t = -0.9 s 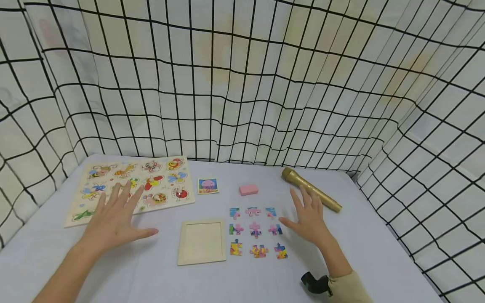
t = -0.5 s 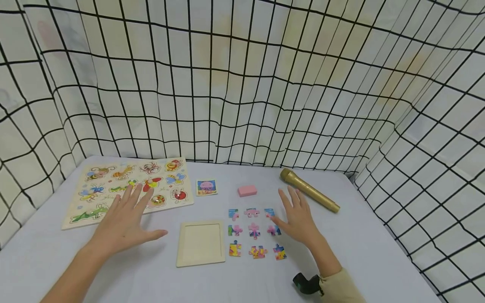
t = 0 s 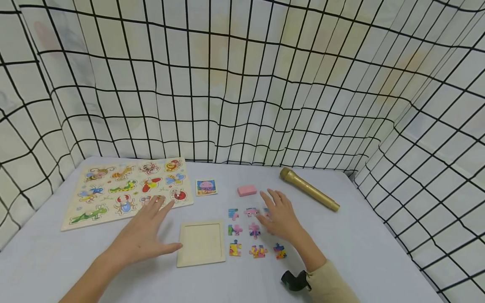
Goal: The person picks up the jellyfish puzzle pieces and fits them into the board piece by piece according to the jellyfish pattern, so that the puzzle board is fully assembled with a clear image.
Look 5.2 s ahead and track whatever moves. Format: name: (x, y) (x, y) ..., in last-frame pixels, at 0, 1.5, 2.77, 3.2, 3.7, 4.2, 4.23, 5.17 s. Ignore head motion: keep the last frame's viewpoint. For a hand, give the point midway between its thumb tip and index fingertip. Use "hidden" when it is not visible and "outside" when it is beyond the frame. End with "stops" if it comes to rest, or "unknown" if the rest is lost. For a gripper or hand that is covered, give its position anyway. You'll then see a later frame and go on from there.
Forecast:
blue and pink corner puzzle piece: (233, 214) (233, 213) (231, 214) (229, 211) (214, 221) (200, 228) (199, 228) (189, 231)
left hand: (170, 221) (179, 244) unknown
right hand: (250, 203) (222, 212) (221, 212) (220, 208) (207, 218) (193, 224) (192, 224) (183, 226)

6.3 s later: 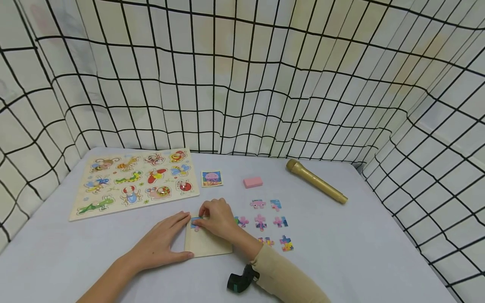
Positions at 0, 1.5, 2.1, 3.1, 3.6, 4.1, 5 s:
right hand: (188, 219) (195, 215) (220, 205) (249, 202) stops

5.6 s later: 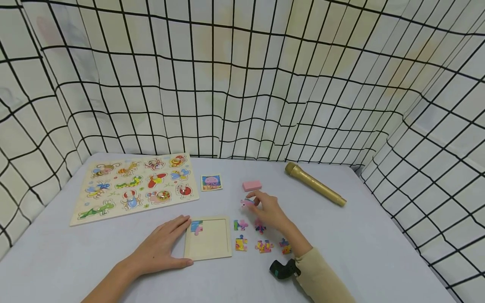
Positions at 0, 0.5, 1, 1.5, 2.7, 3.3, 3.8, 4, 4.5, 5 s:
pink jellyfish face puzzle piece: (248, 204) (237, 207) (223, 212) (214, 219) (205, 225) stops
right hand: (238, 202) (227, 205) (215, 210) (204, 216) (198, 221) (198, 223) (197, 225) (197, 225) (197, 225) (206, 217)

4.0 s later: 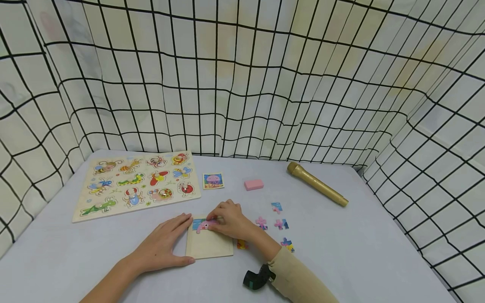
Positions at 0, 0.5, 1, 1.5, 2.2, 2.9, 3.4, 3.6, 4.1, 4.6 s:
right hand: (198, 223) (198, 223) (208, 215) (229, 206) (253, 199) (266, 202) (267, 206) (268, 206) (267, 204) (261, 200)

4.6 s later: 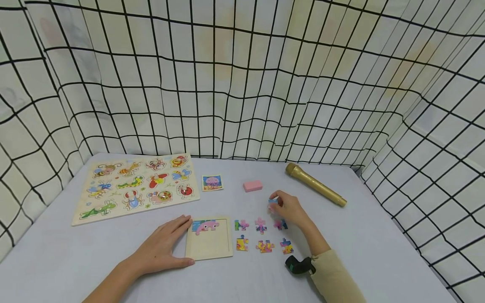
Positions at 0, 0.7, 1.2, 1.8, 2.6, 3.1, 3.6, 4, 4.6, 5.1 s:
light blue corner puzzle piece with pink patch: (273, 204) (254, 202) (241, 207) (229, 213) (221, 220) (221, 221) stops
right hand: (260, 201) (242, 201) (227, 205) (216, 213) (209, 217) (210, 219) (210, 220) (210, 219) (223, 217) (232, 222)

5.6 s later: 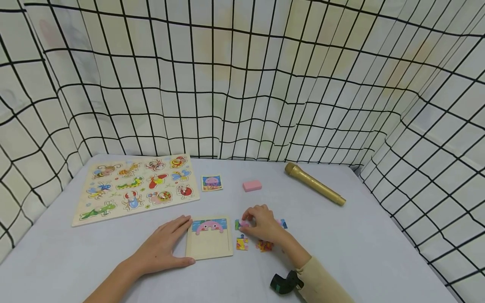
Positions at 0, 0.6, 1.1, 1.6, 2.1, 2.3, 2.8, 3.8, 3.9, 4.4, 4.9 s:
green and pink edge puzzle piece: (242, 225) (241, 223) (239, 223) (226, 223) (211, 230) (205, 232) (196, 235) stops
right hand: (232, 224) (232, 219) (228, 220) (218, 220) (203, 225) (198, 226) (189, 229) (191, 230) (191, 231) (189, 233) (193, 230)

